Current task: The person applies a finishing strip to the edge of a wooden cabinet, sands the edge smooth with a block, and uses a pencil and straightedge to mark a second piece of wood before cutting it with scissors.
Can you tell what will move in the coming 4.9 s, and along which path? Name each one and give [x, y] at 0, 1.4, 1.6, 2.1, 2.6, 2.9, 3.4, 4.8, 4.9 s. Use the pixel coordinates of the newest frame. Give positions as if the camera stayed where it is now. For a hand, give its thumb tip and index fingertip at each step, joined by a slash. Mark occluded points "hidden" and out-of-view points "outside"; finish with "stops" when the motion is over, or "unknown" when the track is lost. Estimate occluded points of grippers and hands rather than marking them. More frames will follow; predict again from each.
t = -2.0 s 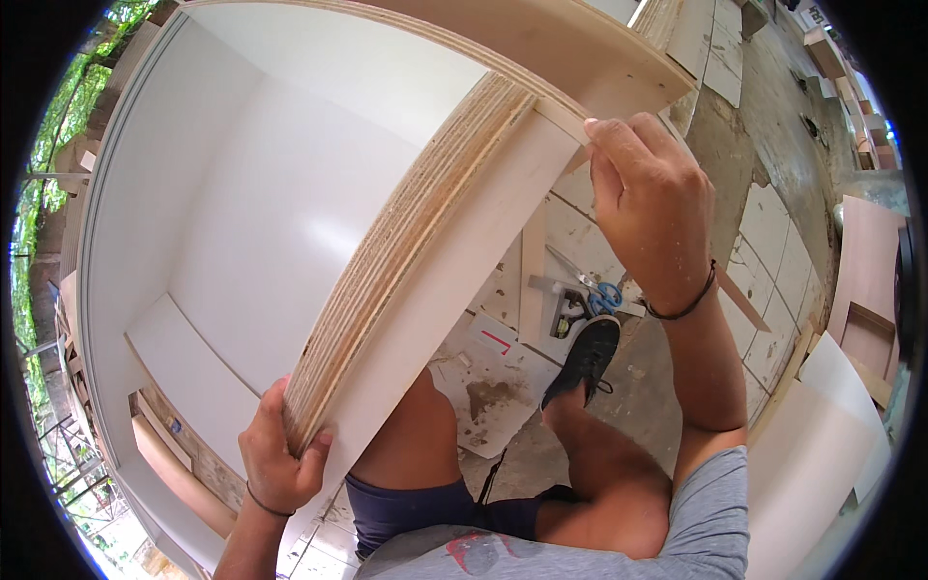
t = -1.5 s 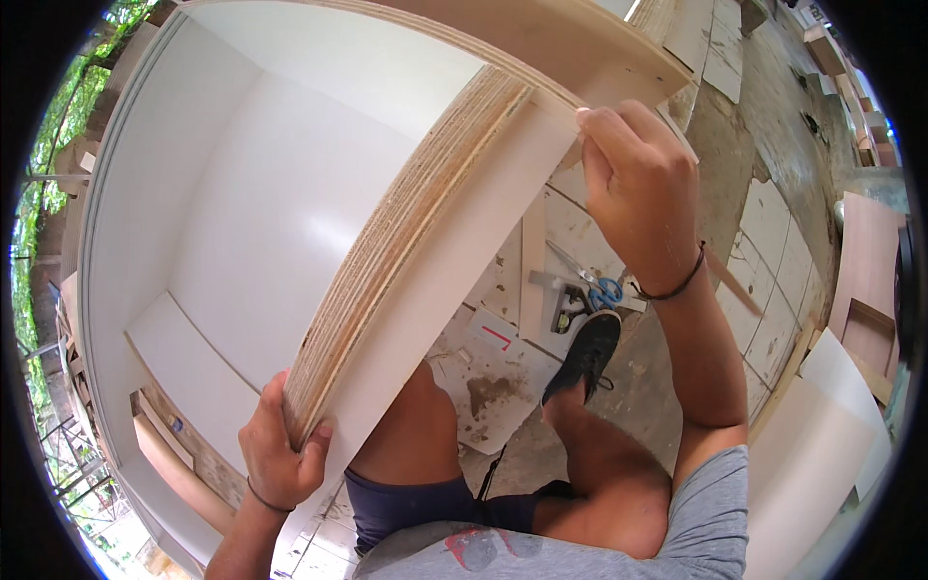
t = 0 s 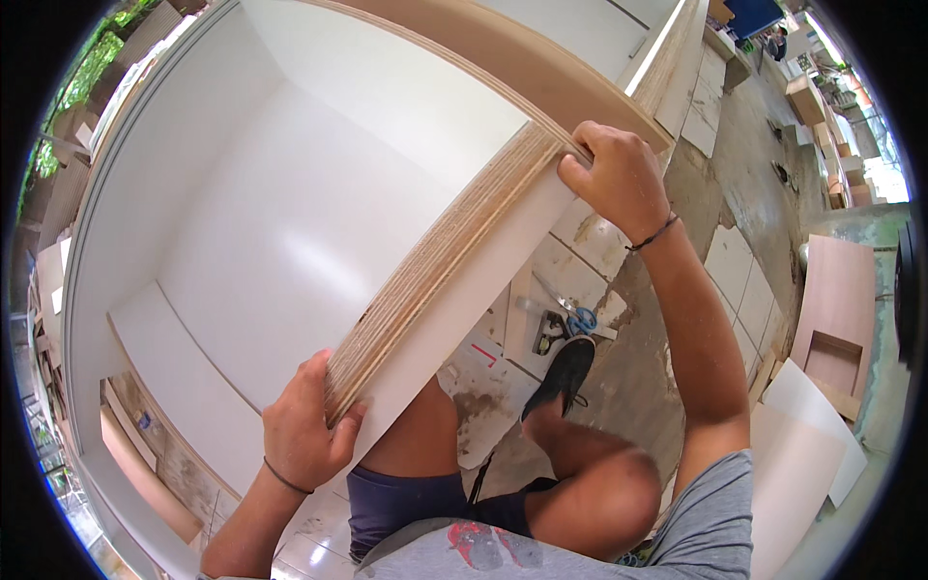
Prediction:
light wood-grain edging strip: [577, 149] [575, 173] [676, 223] [684, 189] [572, 174] [700, 315] [695, 322] [639, 186] [631, 179]
left hand: [352, 406]/[326, 351] [561, 170]/[568, 158] [561, 170]/[566, 159] [559, 170]/[565, 160] [553, 166]/[571, 157] [547, 161]/[571, 152] [542, 156]/[549, 149] [518, 209]/[520, 134] [477, 263]/[441, 175]
right hand: [565, 153]/[589, 153] [590, 184]/[587, 183] [591, 183]/[589, 183] [596, 183]/[586, 181] [597, 192]/[588, 184] [644, 241]/[642, 237] [647, 257]/[646, 252] [611, 189]/[609, 167] [606, 186]/[603, 156]

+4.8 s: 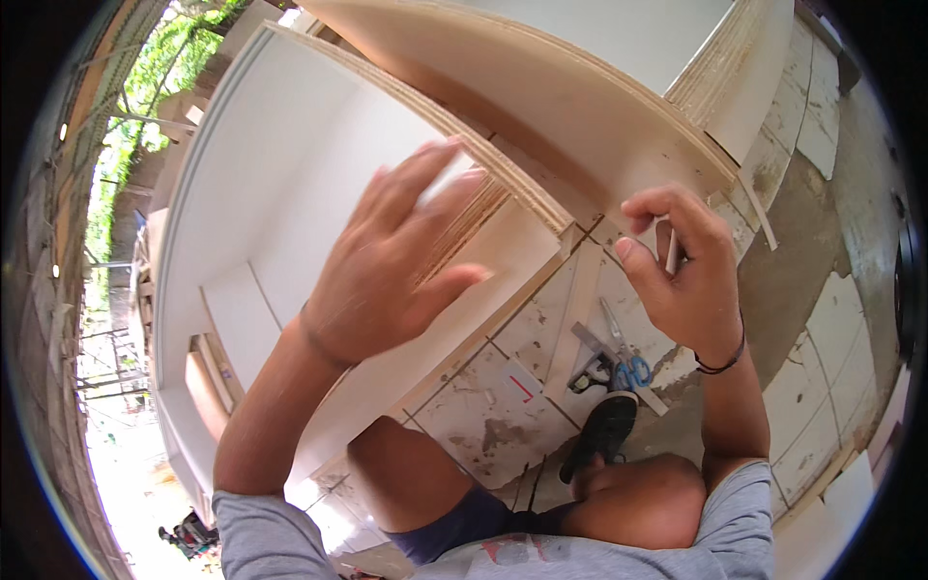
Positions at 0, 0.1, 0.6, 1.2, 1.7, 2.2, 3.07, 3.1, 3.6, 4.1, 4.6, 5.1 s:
light wood-grain edging strip: [671, 249] [649, 243] [593, 191] [611, 199] [606, 357] [472, 399] [256, 564] [238, 564] [274, 549] [273, 552] outside [260, 557]
left hand: [471, 280]/[467, 185] [417, 338]/[380, 244] [362, 412]/[326, 357] [332, 417]/[303, 382] [477, 485]/[481, 441] [441, 387]/[451, 386] [231, 566]/[225, 557] [237, 566]/[232, 558] [273, 550]/[272, 546] [273, 556]/[275, 551] outside [262, 561]/[263, 560]
right hand: [621, 253]/[627, 216] [604, 252]/[608, 202] [570, 204]/[601, 198] [577, 214]/[593, 168] [834, 240]/[780, 281] [659, 284]/[627, 308] [366, 447]/[355, 436] [331, 460]/[320, 449] [271, 472]/[269, 445] [290, 481]/[268, 447] [295, 488]/[270, 457] [248, 491]/[257, 474]

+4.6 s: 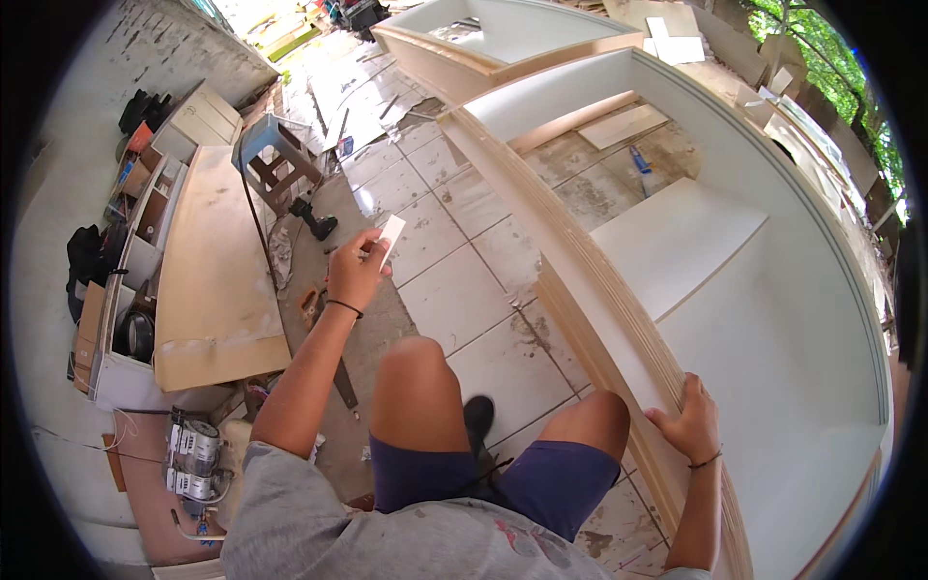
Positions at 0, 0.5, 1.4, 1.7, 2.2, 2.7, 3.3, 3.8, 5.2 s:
light wood-grain edging strip: [387, 239] [402, 148] [441, 113] [443, 111] [445, 111] [432, 117] [432, 116] [450, 110] [376, 141]
left hand: [386, 241]/[384, 234] [400, 159]/[398, 158] [438, 127]/[438, 129] [441, 126]/[440, 128] [448, 126]/[449, 125] [441, 133]/[437, 133] [441, 133]/[435, 136] [457, 129]/[455, 128] [446, 129]/[447, 132]
right hand: [647, 412]/[684, 379] [632, 293]/[635, 296] [631, 283]/[632, 304] [630, 283]/[632, 305] [633, 287]/[636, 308] [640, 289]/[643, 309] [636, 288]/[639, 308] [637, 292]/[639, 312] [453, 125]/[452, 124]

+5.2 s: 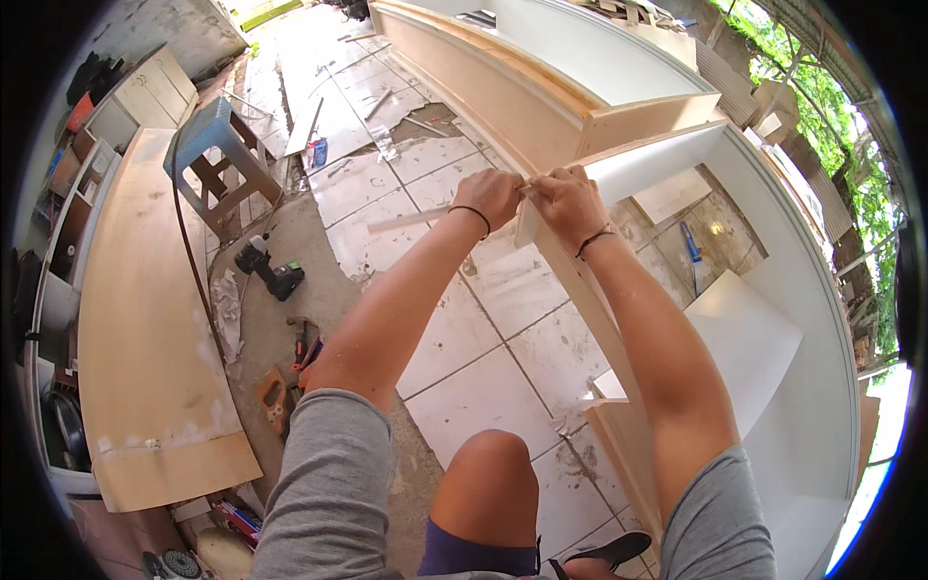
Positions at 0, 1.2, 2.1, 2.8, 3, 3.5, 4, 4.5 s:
light wood-grain edging strip: [428, 216] [439, 165] [451, 290] [491, 402] [496, 346] [453, 404] stops
left hand: [522, 190]/[516, 191] [522, 193]/[523, 189] [456, 288]/[448, 289] [491, 405]/[493, 389] [505, 346]/[497, 330] [539, 184]/[535, 182] [471, 139]/[468, 128] [732, 448]/[753, 414]
right hand: [539, 189]/[534, 184] [541, 189]/[539, 190] [546, 187]/[538, 178] [541, 188]/[535, 184] [563, 203]/[563, 169] [618, 274]/[634, 256] [738, 478]/[772, 449] outside

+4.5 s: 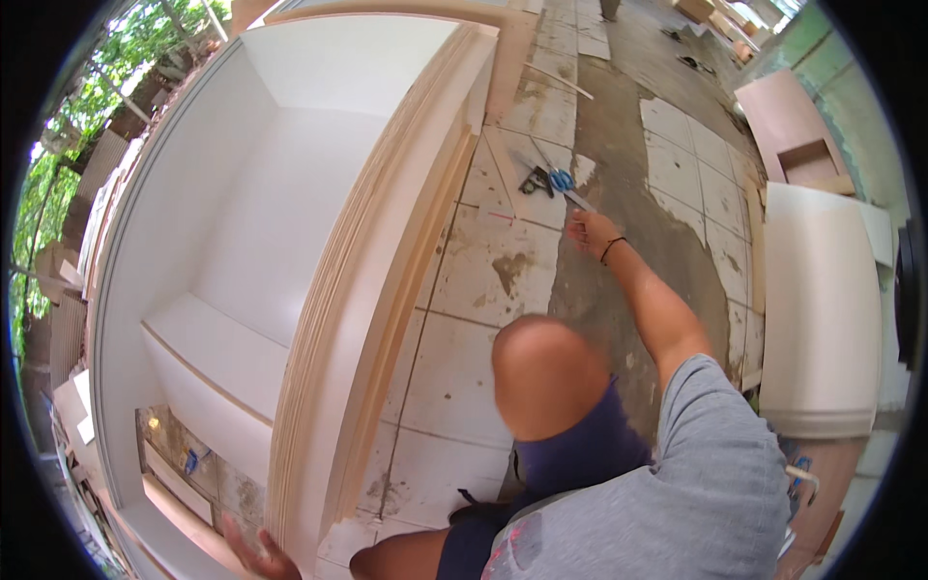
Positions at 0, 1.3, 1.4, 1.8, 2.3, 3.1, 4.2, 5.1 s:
bunch of blue scissors, square and steel ruler: [551, 181] [550, 244] [537, 271] [439, 388] [457, 394] [435, 500] outside outside
small white rectangular block: [500, 217] [500, 217] [500, 217] [500, 217] hidden hidden [415, 553] outside
left hand: [261, 531]/[229, 517] [305, 477]/[268, 465] [332, 491]/[309, 482] [439, 407]/[443, 395] [428, 394]/[439, 393] [407, 536]/[414, 523] outside outside
right hand: [573, 209]/[569, 213] [554, 244]/[559, 243] [546, 269]/[549, 269] [472, 382]/[471, 378] [464, 348]/[455, 339] [492, 252]/[495, 232] [421, 499]/[427, 494] outside

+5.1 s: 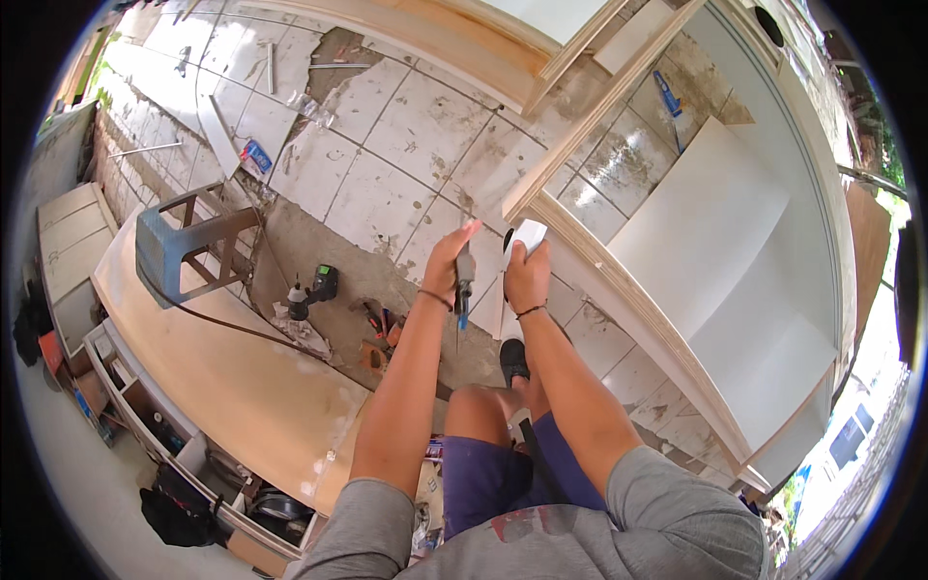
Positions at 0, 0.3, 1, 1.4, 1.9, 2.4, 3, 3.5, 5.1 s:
bunch of blue scissors, square and steel ruler: [464, 283] [481, 281] [474, 277] [451, 274] [432, 233] [444, 157] [444, 157] [444, 157] hidden
small white rectangular block: [526, 238] [525, 222] [513, 225] [451, 239] [367, 244] [416, 208] [433, 161] [433, 161] hidden
left hand: [465, 229]/[480, 231] [497, 204]/[509, 221] [498, 207]/[511, 226] [435, 204]/[451, 227] [397, 212]/[413, 223] [397, 225]/[412, 239] [447, 420]/[453, 418] [338, 373]/[368, 382] [112, 146]/[120, 147]
right hand: [517, 244]/[529, 242] [510, 241]/[532, 236] [500, 257]/[517, 249] [469, 265]/[472, 253] [410, 278]/[423, 274] [451, 218]/[452, 223] [509, 181]/[517, 193] [511, 146]/[514, 159] outside

